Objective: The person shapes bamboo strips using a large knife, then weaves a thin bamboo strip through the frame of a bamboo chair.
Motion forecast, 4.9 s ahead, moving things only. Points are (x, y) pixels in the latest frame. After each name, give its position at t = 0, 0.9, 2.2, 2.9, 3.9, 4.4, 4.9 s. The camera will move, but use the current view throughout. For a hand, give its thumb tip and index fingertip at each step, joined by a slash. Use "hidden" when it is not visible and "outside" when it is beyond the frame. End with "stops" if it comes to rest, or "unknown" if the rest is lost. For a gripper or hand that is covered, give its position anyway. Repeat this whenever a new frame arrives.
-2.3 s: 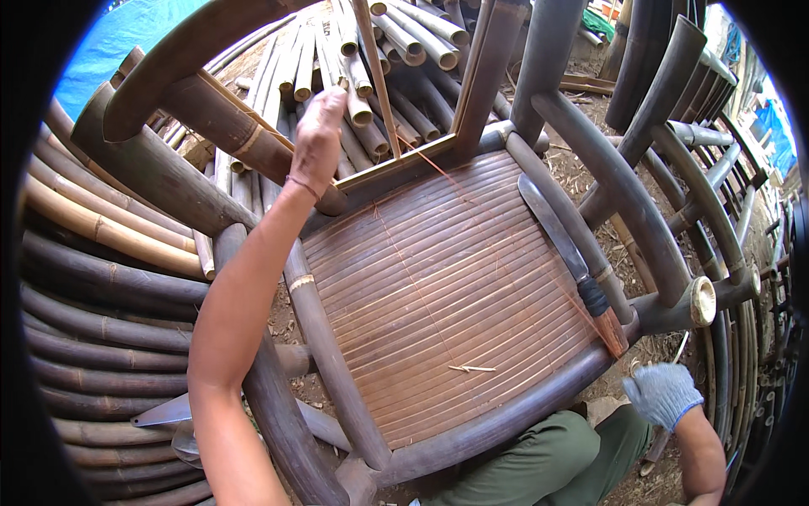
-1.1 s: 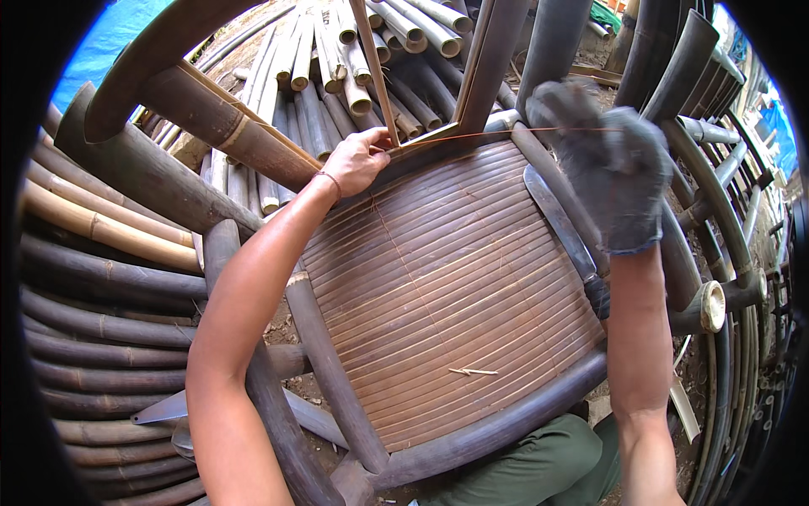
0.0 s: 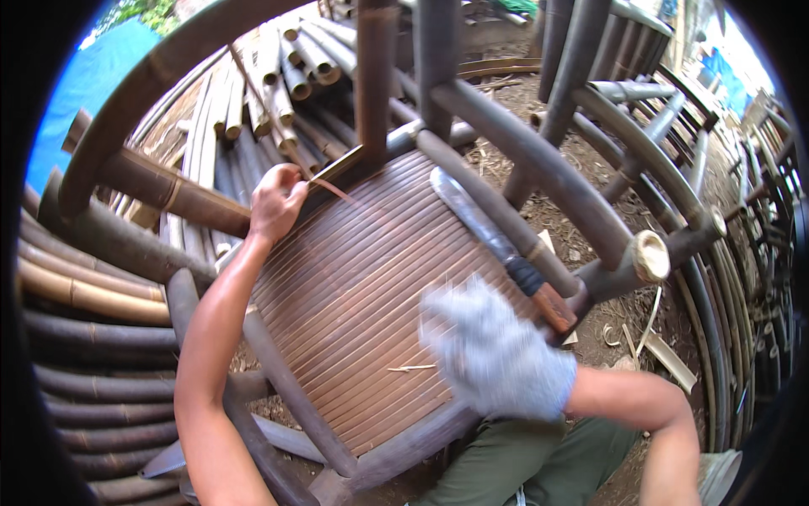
large knife with wooden handle: (499, 247) (661, 212) (721, 402) (717, 353) (685, 340) (684, 344) (689, 358)
bamboo piece trimmed into a slat: hidden hidden (742, 356) (746, 358) (715, 356) stops
left hand: (300, 183)/(291, 172) (686, 394)/(685, 388) (729, 374)/(725, 373) (751, 349)/(752, 339) (708, 361)/(716, 356) (709, 362)/(716, 356) (762, 353)/(766, 342)
right hand: (449, 369)/(445, 349) (748, 324)/(746, 316) (736, 396)/(732, 391) (726, 384)/(728, 376) (720, 382)/(718, 375) (718, 383)/(716, 376) (726, 376)/(723, 373)

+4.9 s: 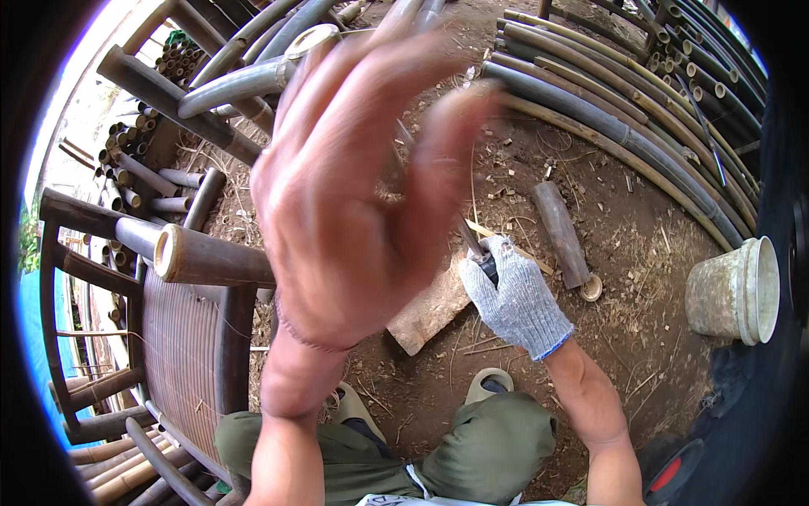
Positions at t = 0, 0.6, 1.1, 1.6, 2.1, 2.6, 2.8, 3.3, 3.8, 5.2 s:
large knife with wooden handle: (469, 238) (424, 258) (499, 237) (473, 297) (520, 265) (502, 273) (504, 273) (530, 256) (483, 165) (471, 327)
bamboo piece trimmed into a slat: (418, 240) (409, 236) (437, 247) (405, 245) (474, 268) (498, 281) (501, 277) (520, 276) (503, 288) (501, 250)
left hand: (493, 149)/(484, 104) (439, 147)/(428, 149) (495, 219)/(491, 213) (383, 209)/(374, 165) (463, 258)/(469, 230) (496, 295)/(497, 278) (497, 292)/(499, 279) (527, 247)/(507, 222) (647, 247)/(585, 211) (476, 343)/(473, 340)
right hand: (471, 268)/(486, 254) (438, 292)/(454, 282) (505, 253)/(519, 252) (471, 319)/(485, 323) (526, 319)/(533, 308) (525, 359)/(538, 329) (525, 358)/(539, 327) (541, 336)/(550, 319) (535, 327)/(550, 311) (501, 356)/(518, 335)

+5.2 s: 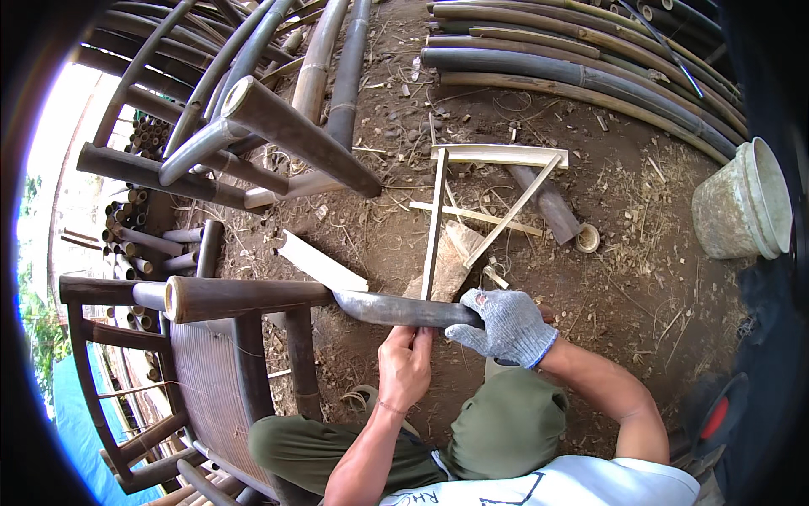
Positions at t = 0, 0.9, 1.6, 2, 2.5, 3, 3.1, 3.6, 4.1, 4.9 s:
large knife with wooden handle: (417, 311) (487, 215) (482, 180) (463, 236) (475, 181) (462, 211) (503, 168) (497, 178) (523, 208) (409, 251)
bamboo piece trimmed into a slat: (434, 234) (439, 261) (470, 286) (335, 307) (459, 302) (450, 290) (451, 281) (478, 284) (475, 288) (375, 277)
left hand: (426, 325)/(429, 323) (426, 345)/(432, 320) (445, 386)/(450, 354) (417, 293)/(400, 284) (433, 351)/(452, 343) (429, 359)/(431, 341) (431, 365)/(433, 345) (452, 367)/(456, 340) (463, 316)/(452, 281) (383, 276)/(366, 262)
right hand: (450, 333)/(470, 310) (509, 253)/(522, 258) (521, 212)/(534, 218) (469, 282)/(475, 297) (480, 233)/(493, 244) (491, 242)/(513, 243) (520, 211)/(534, 222) (524, 215)/(531, 224) (485, 264)/(484, 269) (436, 306)/(438, 299)

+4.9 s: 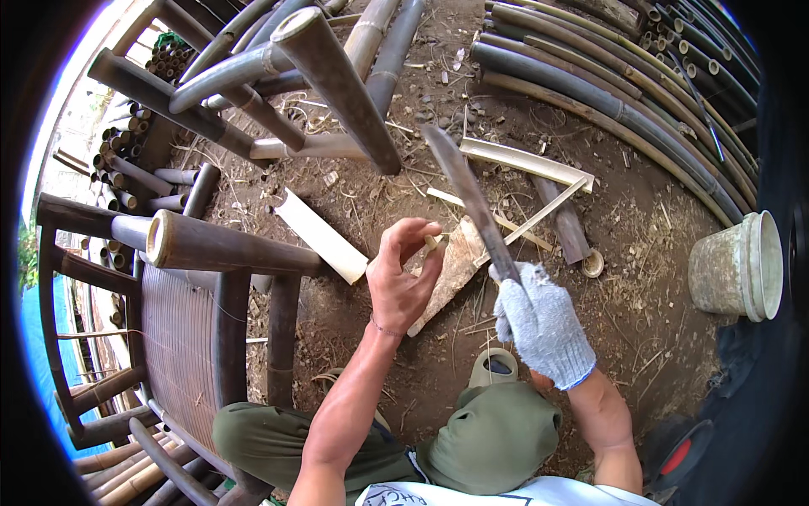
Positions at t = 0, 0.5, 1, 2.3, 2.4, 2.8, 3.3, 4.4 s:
large knife with wooden handle: (483, 221) (442, 233) (449, 231) (447, 211) (463, 220) (441, 240) (426, 260) (473, 254)
bamboo piece trimmed into a slat: (432, 243) (440, 254) (446, 254) (504, 227) (508, 231) (490, 203) (454, 242) (469, 288)
left hand: (440, 245)/(427, 223) (446, 265)/(435, 246) (456, 262)/(442, 240) (508, 234)/(501, 245) (517, 238)/(509, 244) (444, 240)/(453, 245) (422, 260)/(415, 276) (455, 347)/(462, 347)
right hand: (505, 288)/(501, 282) (474, 298)/(473, 288) (484, 299)/(487, 290) (490, 293)/(492, 293) (490, 294)/(489, 292) (457, 284)/(467, 287) (469, 283)/(482, 285) (484, 291)/(509, 288)

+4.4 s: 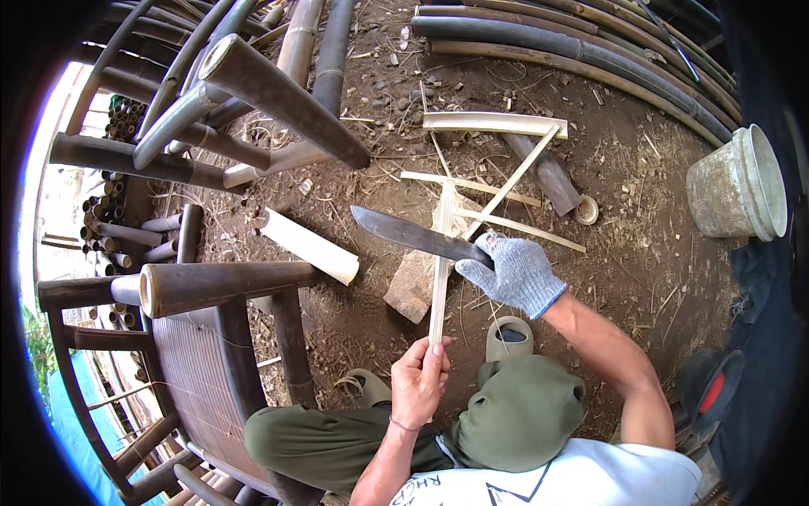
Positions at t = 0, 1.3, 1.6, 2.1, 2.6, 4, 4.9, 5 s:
large knife with wooden handle: (436, 243) (521, 139) (419, 298) (476, 216) (504, 157) (532, 154) (521, 242) (512, 237)
bamboo piece trimmed into a slat: (440, 278) (471, 302) (441, 252) (326, 294) (471, 278) (473, 299) (381, 225) (392, 236)
left hand: (437, 342)/(447, 339) (443, 383)/(445, 362) (437, 322)/(441, 301) (403, 300)/(394, 292) (452, 346)/(463, 331) (450, 376)/(452, 346) (394, 267)/(402, 269) (401, 275)/(408, 278)
right hand: (455, 279)/(484, 268) (524, 192)/(539, 214) (458, 312)/(490, 293) (487, 258)/(492, 282) (491, 219)/(501, 226) (541, 180)/(545, 209) (515, 284)/(519, 280) (507, 280)/(514, 275)

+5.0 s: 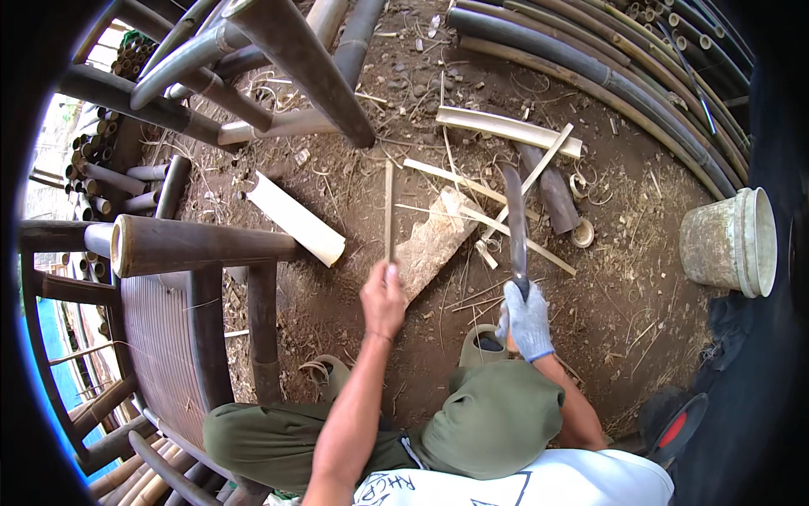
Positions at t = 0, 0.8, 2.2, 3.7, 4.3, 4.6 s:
large knife with wooden handle: (517, 244) (427, 221) (436, 258) (390, 255) (226, 234) (76, 397)
bamboo piece trimmed into a slat: (389, 221) (422, 260) hidden (91, 379) (95, 394) (91, 390)
left hand: (393, 265)/(399, 270) (418, 293)/(415, 298) (119, 183)/(132, 121) (77, 347)/(80, 349) (86, 365)/(81, 367) (118, 421)/(100, 416)
right hand: (505, 288)/(511, 284) (435, 258)/(451, 248) (441, 309)/(450, 310) (368, 303)/(382, 297) (266, 341)/(291, 304) (97, 426)/(86, 406)

